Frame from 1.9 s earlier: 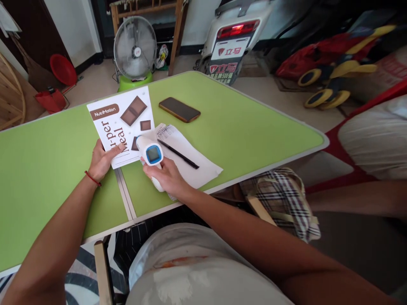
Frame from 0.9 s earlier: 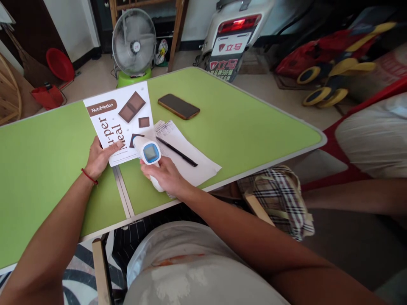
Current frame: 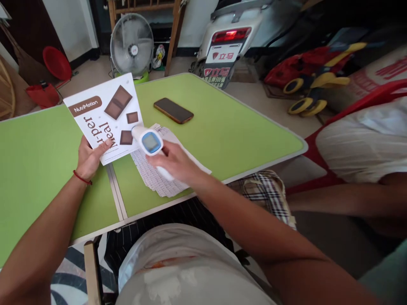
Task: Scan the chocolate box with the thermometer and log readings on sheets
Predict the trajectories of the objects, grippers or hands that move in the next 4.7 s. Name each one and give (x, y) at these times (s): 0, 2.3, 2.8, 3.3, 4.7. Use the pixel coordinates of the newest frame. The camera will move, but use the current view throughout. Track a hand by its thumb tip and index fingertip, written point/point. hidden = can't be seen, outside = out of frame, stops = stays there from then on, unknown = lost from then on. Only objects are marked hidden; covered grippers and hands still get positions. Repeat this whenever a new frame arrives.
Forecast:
white and blue infrared thermometer: (150, 145) (175, 130) stops
left hand: (112, 141)/(103, 132) (123, 158)/(117, 147) unknown
right hand: (146, 159)/(146, 156) (164, 147)/(162, 143) (163, 147)/(164, 149) stops

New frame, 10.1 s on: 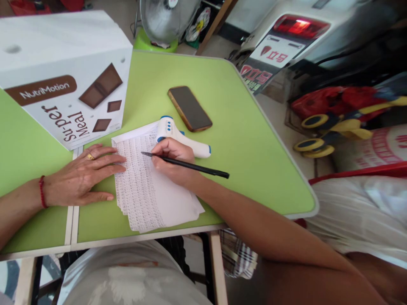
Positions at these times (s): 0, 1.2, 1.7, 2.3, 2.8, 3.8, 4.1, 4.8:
right hand: (151, 158)/(154, 157) (148, 162)/(151, 165) (150, 161)/(154, 165) stops

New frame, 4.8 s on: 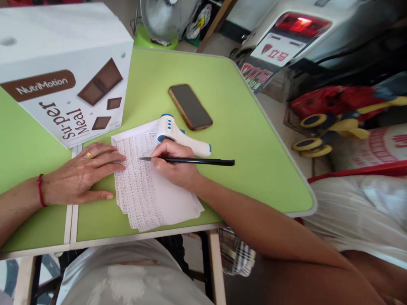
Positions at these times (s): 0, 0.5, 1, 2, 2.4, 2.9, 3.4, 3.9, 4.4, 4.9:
white and blue infrared thermometer: (178, 136) (178, 136) (178, 136) (178, 136) (178, 136) (178, 136) (178, 136) (178, 136) (178, 136) (167, 131)
black pen: (188, 161) (181, 163) (183, 163) (185, 162) (185, 163) (187, 162) (186, 161) (187, 161) (182, 170) (156, 174)
right hand: (152, 159)/(154, 163) (148, 162)/(152, 165) (150, 162)/(152, 166) (152, 161)/(154, 165) (152, 162)/(155, 165) (153, 160)/(157, 163) (153, 160)/(155, 163) (154, 162)/(157, 165) (156, 154)/(148, 157) (171, 143)/(158, 126)

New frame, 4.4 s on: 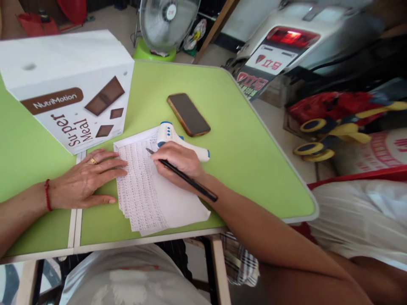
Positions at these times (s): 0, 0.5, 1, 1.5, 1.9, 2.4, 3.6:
white NutriMotion chocolate box: (74, 88) (74, 88) (79, 102) (82, 111) (86, 112) (84, 109) (87, 112)
white and blue infrared thermometer: (178, 142) (167, 138) (168, 138) (129, 153) (114, 168) (116, 166) (116, 170)
black pen: (182, 175) (158, 177) stops
left hand: (116, 200)/(128, 175) (80, 163)/outside unknown
right hand: (157, 159)/(149, 162) (171, 149)/(159, 133) (173, 151)/(169, 136) (116, 171)/(121, 173) (100, 188)/(112, 182) (101, 186)/(114, 184) (103, 189)/(118, 188)

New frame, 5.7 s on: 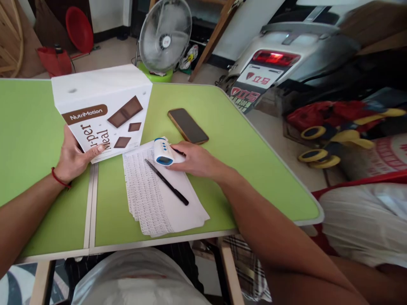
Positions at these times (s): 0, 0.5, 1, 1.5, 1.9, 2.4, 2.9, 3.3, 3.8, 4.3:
white NutriMotion chocolate box: (103, 112) (103, 109) (112, 105) stops
white and blue infrared thermometer: (167, 153) (180, 145) stops
black pen: (167, 182) (167, 182) (185, 152) (198, 168) (196, 164) (203, 161) (195, 165) (193, 166) stops
right hand: (164, 165)/(166, 157) (167, 172)/(166, 165) (185, 158)/(175, 145) (177, 161)/(162, 162) (168, 160)/(164, 158) (167, 164)/(172, 166) (161, 168)/(166, 171) (160, 166)/(163, 169) (156, 169)/(159, 172) (158, 168)/(160, 172)

